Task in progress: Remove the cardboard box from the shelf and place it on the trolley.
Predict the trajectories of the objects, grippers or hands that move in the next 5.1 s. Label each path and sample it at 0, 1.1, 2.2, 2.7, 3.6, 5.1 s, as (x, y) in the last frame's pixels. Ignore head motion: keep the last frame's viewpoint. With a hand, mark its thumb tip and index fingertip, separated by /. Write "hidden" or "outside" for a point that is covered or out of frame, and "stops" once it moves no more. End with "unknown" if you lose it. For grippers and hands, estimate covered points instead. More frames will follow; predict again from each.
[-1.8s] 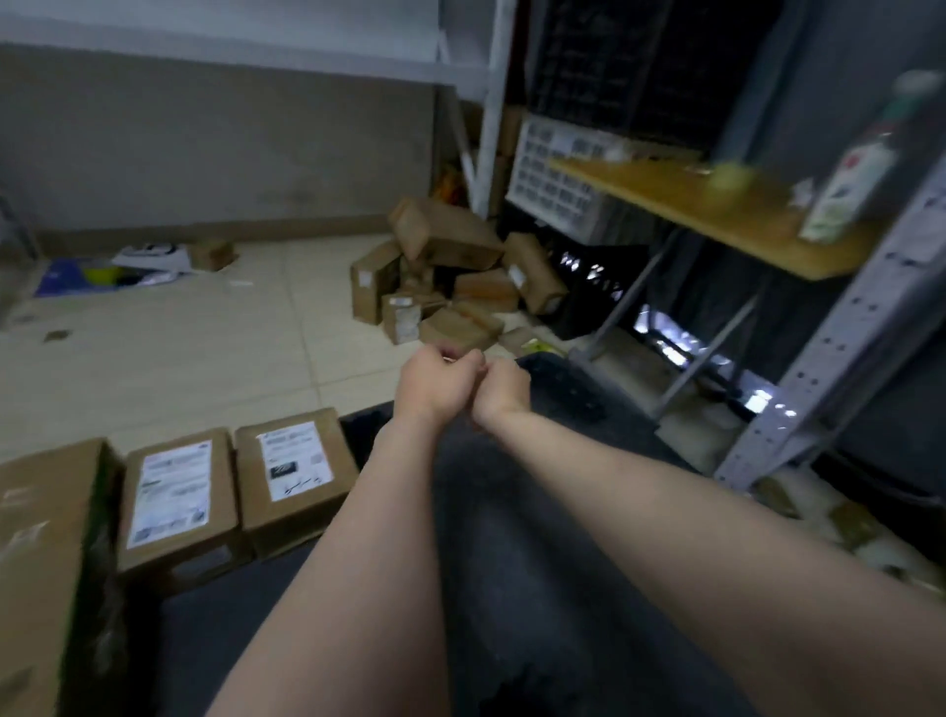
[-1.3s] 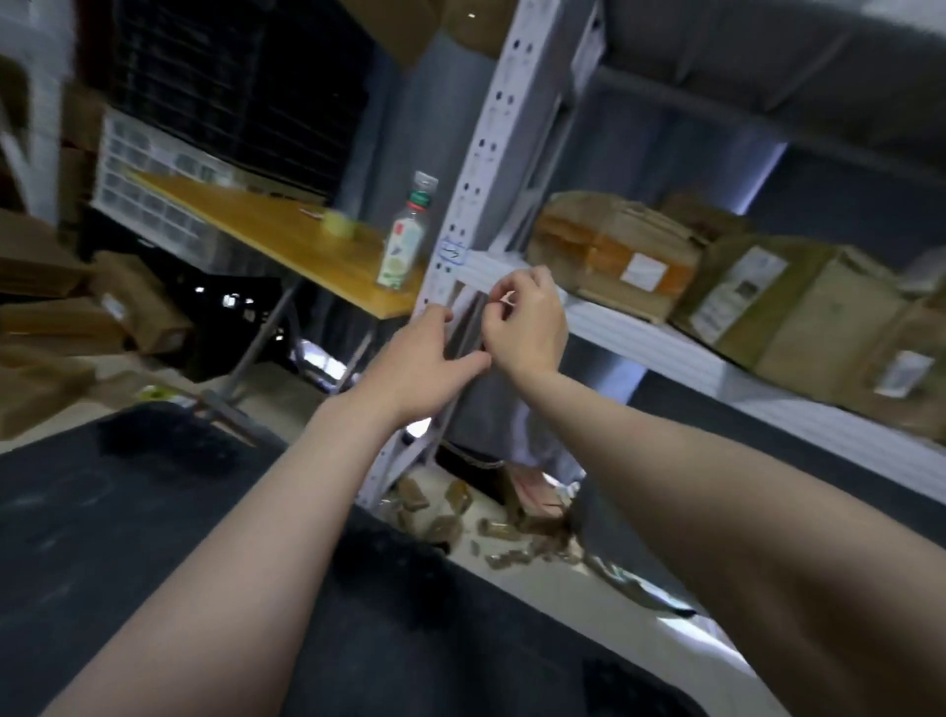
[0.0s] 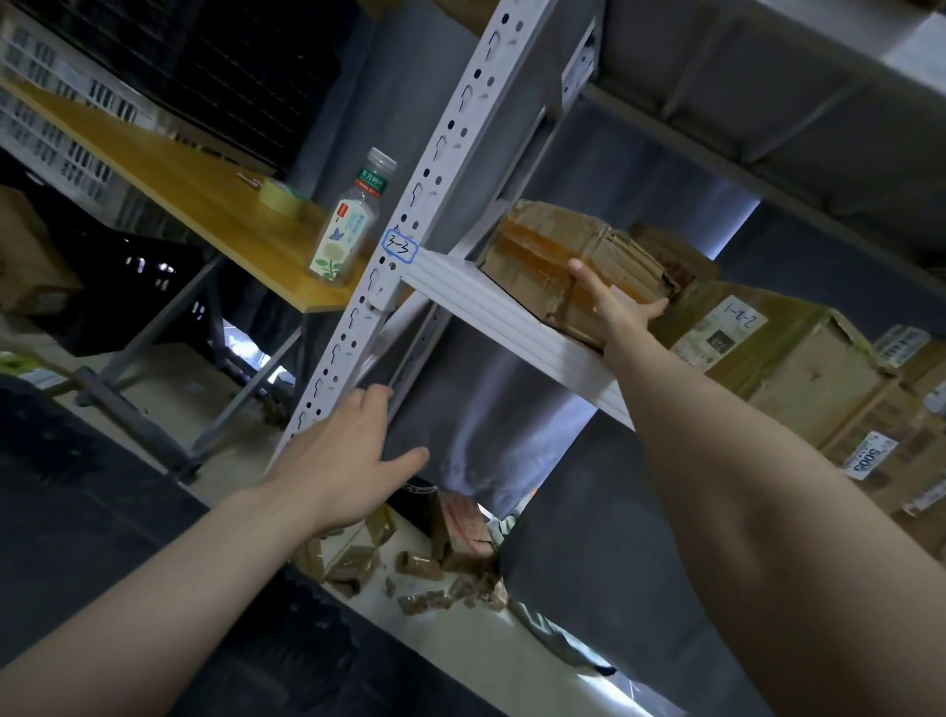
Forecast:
worn cardboard box with orange tape: (571, 271) (498, 224) hidden outside outside hidden
left hand: (429, 441)/(393, 384) (342, 381)/(307, 362) outside outside outside (83, 358)/(32, 355)
right hand: (571, 258)/(664, 304) (572, 207)/(580, 201) outside outside outside outside/(43, 388)

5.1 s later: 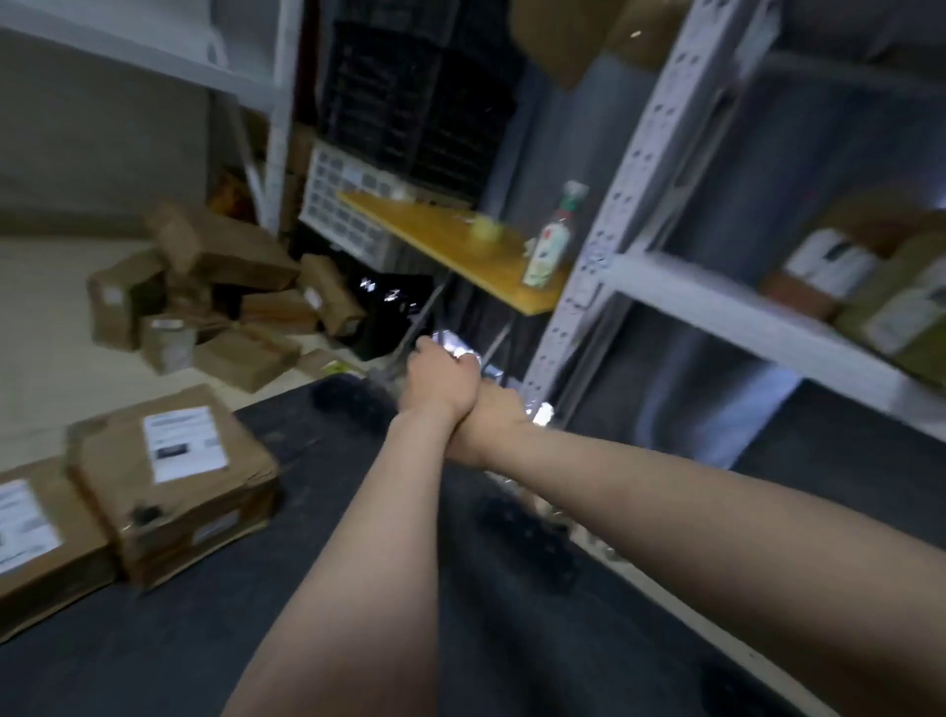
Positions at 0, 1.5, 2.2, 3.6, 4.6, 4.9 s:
cardboard box wrapped in yellowish tape: (905, 303) outside (421, 490) outside outside outside
left hand: (464, 354)/(438, 354) (771, 335)/(711, 302) (355, 375)/(323, 400) outside (100, 553)/outside (415, 412)/(364, 369)
right hand: (440, 420)/(440, 371) outside (475, 444)/(468, 436) (138, 682)/(143, 665) (280, 621)/(284, 604) (447, 436)/(445, 430)

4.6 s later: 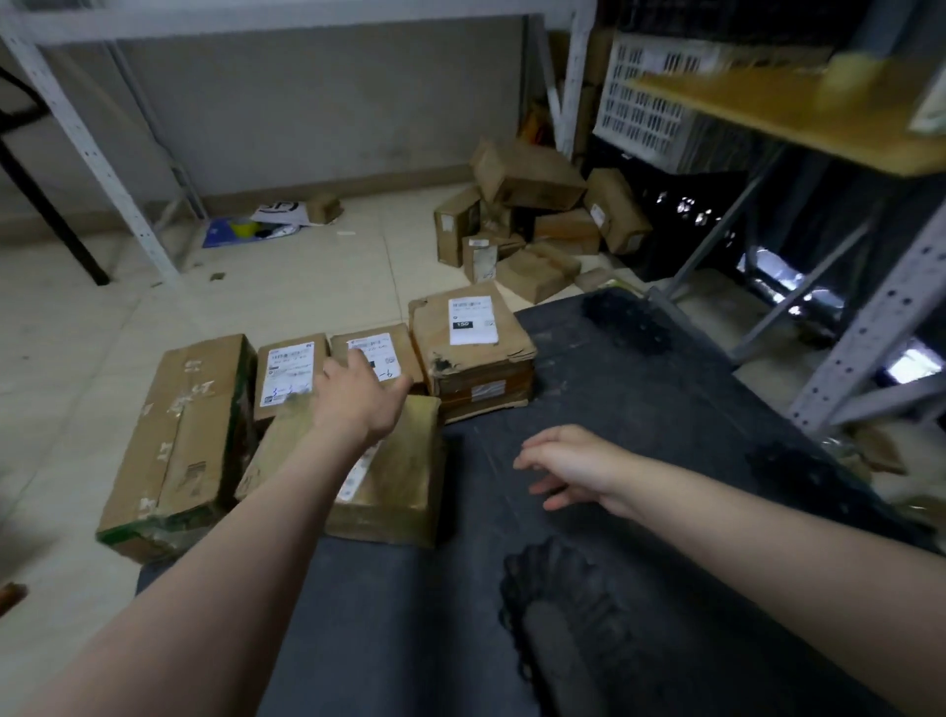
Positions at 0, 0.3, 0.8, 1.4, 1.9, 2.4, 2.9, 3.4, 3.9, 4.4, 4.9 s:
cardboard box with red flower print: outside outside outside outside outside outside outside outside outside (798, 115) (571, 297)
left hand: (404, 368)/(351, 353) (660, 281)/(607, 235) outside unknown
right hand: (509, 459)/(515, 448) (704, 321)/(702, 312) outside unknown

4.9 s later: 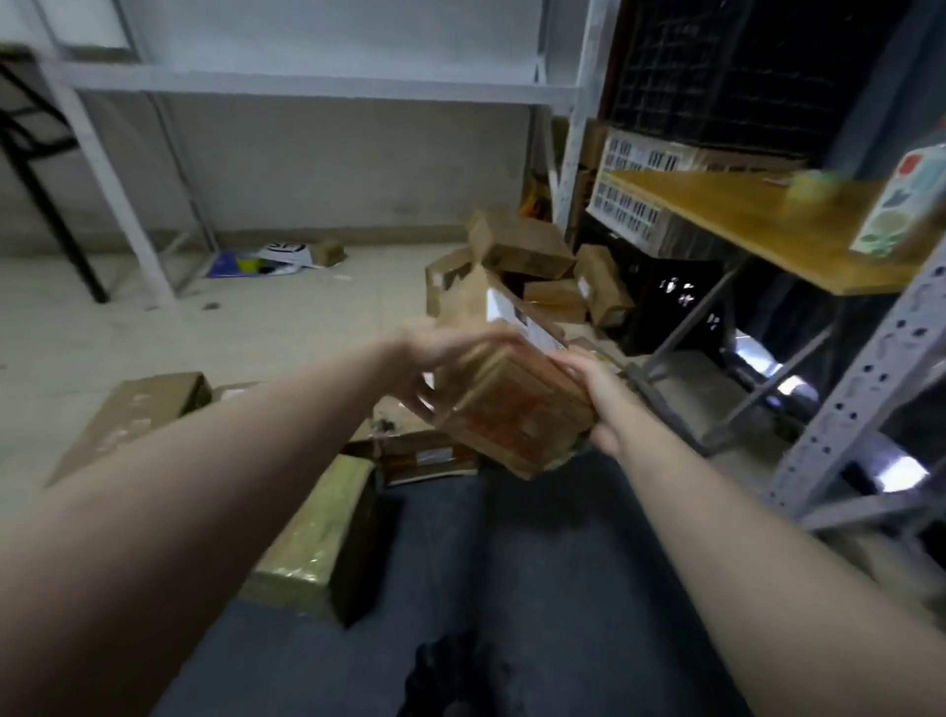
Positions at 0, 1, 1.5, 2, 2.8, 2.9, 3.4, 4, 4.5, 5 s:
cardboard box with red flower print: (503, 377) (565, 426) (539, 441) (540, 416) (511, 401) (513, 401) (512, 387) stops
left hand: (514, 322)/(482, 366) (538, 416)/(522, 433) (521, 443)/(509, 461) (481, 422)/(477, 434) (463, 395)/(466, 405) (470, 396)/(471, 405) (534, 381)/(527, 389) outside unknown
right hand: (545, 349)/(539, 355) (609, 434)/(588, 439) (556, 452)/(568, 476) (553, 429)/(595, 432) (538, 450)/(566, 421) (537, 451)/(563, 424) (528, 421)/(533, 404) outside unknown

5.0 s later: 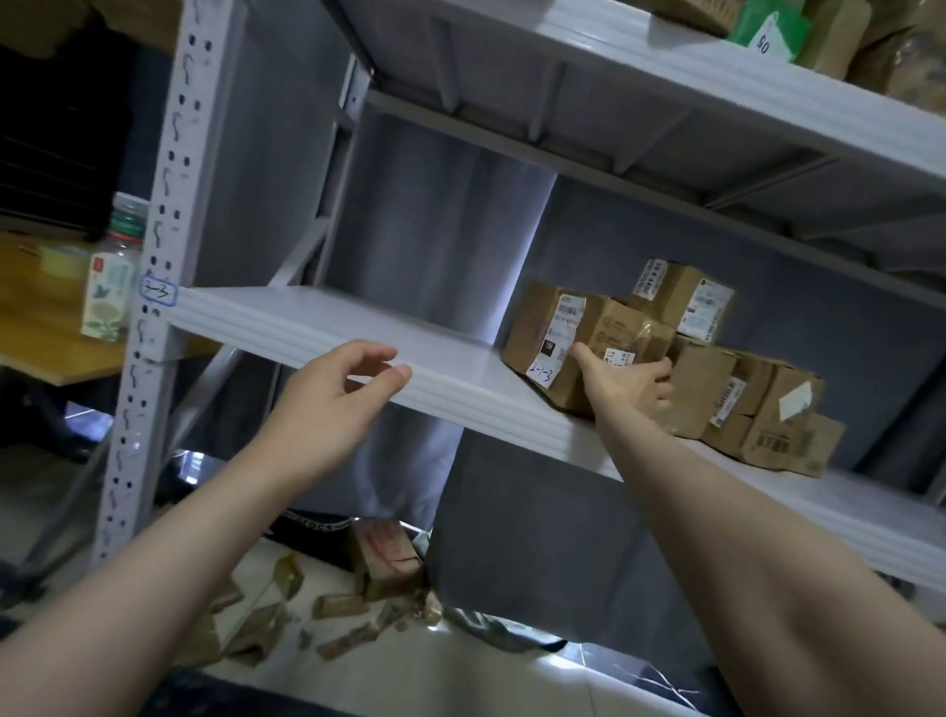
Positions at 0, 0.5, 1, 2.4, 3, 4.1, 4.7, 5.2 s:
cardboard box with purple print, marked 2-1-3: (579, 349) (129, 248) outside outside outside outside stops
small cardboard box marked 2-3-6: (683, 300) (683, 300) (683, 300) (683, 300) (683, 300) (683, 300) (673, 396) (629, 401)
left hand: (404, 363)/(404, 349) (98, 328)/(133, 368) outside outside outside (150, 395)/(130, 422) (454, 340)/(443, 347) (429, 386)/(406, 378)
right hand: (572, 342)/(664, 366) (229, 274)/(316, 314) outside outside outside (168, 390)/(159, 378) (569, 363)/(625, 336) (588, 399)/(667, 375)

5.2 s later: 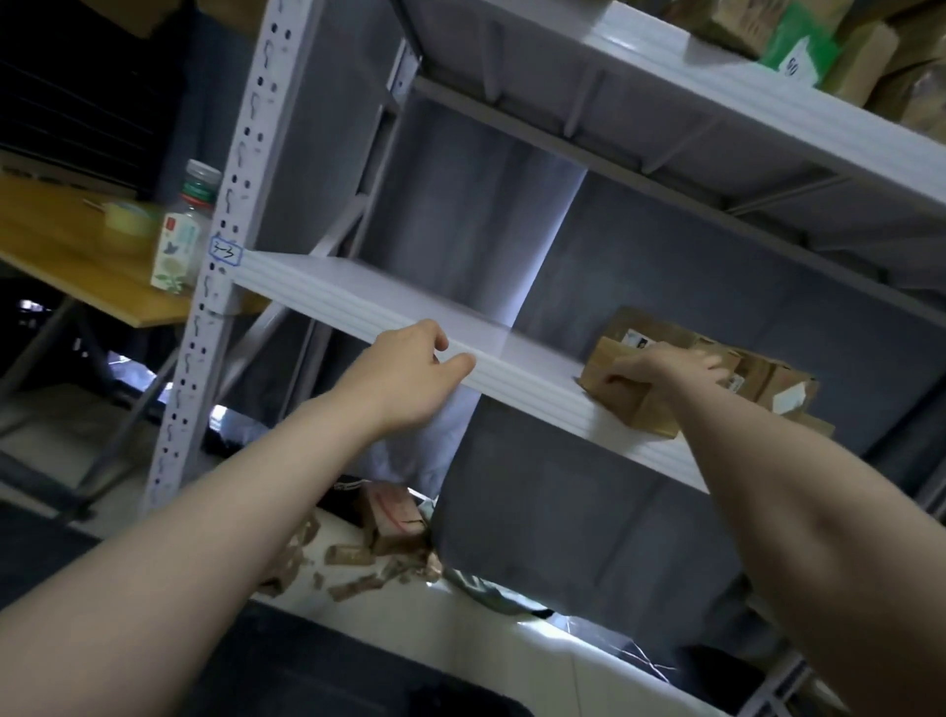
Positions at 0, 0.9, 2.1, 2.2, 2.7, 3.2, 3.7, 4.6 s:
small cardboard box marked 2-3-6: (636, 387) outside outside outside outside outside outside outside
left hand: (468, 349)/(447, 342) outside outside outside unknown
right hand: (598, 379)/(673, 365) outside/(58, 416) outside outside outside outside outside outside

